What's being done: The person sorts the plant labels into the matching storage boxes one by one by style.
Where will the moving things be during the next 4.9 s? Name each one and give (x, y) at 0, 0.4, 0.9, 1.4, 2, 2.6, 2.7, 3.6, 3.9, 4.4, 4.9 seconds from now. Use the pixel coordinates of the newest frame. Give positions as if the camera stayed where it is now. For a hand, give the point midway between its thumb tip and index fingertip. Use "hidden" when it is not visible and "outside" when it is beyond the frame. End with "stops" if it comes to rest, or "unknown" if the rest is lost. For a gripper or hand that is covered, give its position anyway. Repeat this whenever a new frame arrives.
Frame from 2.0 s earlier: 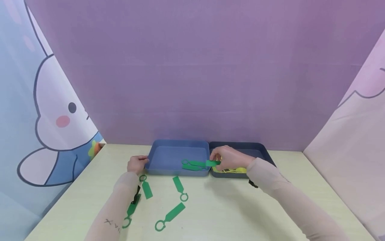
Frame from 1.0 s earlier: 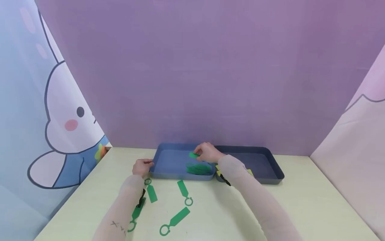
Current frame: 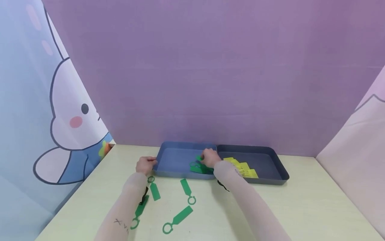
green plant label with ring: (179, 218) (179, 218) (179, 218) (179, 218) (179, 218) (179, 218) (179, 218) (179, 219) (179, 218) (181, 219) (182, 211)
right hand: (201, 163) (198, 165) (201, 166) (198, 164) (195, 183) (179, 213) (177, 217) (176, 222) (177, 222) (179, 222) (180, 213)

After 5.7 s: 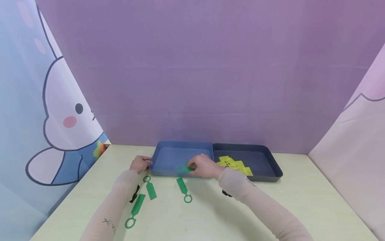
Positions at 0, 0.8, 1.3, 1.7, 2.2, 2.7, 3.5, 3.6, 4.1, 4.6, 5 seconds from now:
green plant label with ring: (189, 169) (196, 156) (197, 157) (196, 159) (197, 159) (198, 159) stops
right hand: (186, 172) (193, 157) (194, 158) (194, 160) (195, 161) (195, 160) (196, 159) (195, 158) (192, 161) (189, 179) (185, 190)

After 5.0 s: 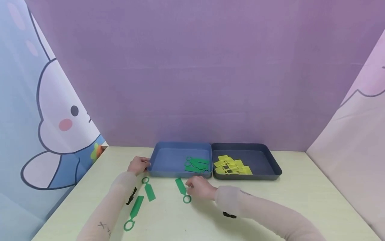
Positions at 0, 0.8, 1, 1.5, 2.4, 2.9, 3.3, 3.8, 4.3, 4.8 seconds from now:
green plant label with ring: (182, 189) (182, 189) (181, 187) (182, 188) (185, 188) (190, 181) (192, 176) (192, 159) (195, 152) (196, 154)
right hand: (185, 189) (181, 194) (181, 190) (182, 189) (184, 191) (188, 183) (190, 177) (191, 160) (193, 155) (195, 155)

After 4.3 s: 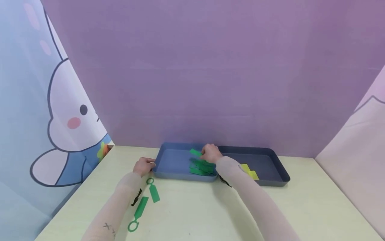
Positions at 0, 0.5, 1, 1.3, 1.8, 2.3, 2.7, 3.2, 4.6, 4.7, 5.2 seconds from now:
right hand: (199, 157) (200, 157) (202, 161) (202, 161) (202, 161) (202, 161) (198, 161) (181, 175) (138, 213) (137, 212) (140, 210)

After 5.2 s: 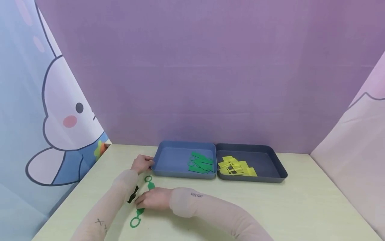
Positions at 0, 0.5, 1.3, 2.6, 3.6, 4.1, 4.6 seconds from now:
green plant label with ring: (141, 210) (142, 208) (148, 212) (168, 195) (182, 162) (185, 161) (188, 164)
right hand: (139, 209) (141, 209) (150, 213) (168, 198) (182, 168) (183, 166) (185, 169)

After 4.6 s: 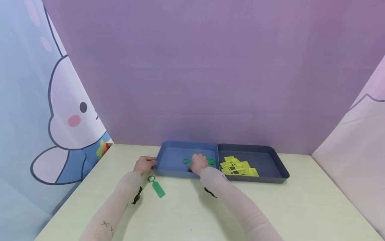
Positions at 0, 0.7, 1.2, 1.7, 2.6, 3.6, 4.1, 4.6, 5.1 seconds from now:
green plant label with ring: (157, 187) (157, 187) (157, 187) (157, 187) (157, 187) (156, 188) (156, 189) (161, 189) (168, 188)
right hand: (188, 169) (188, 168) (188, 168) (174, 168) (159, 190) (157, 193) (158, 194) (163, 193) (170, 192)

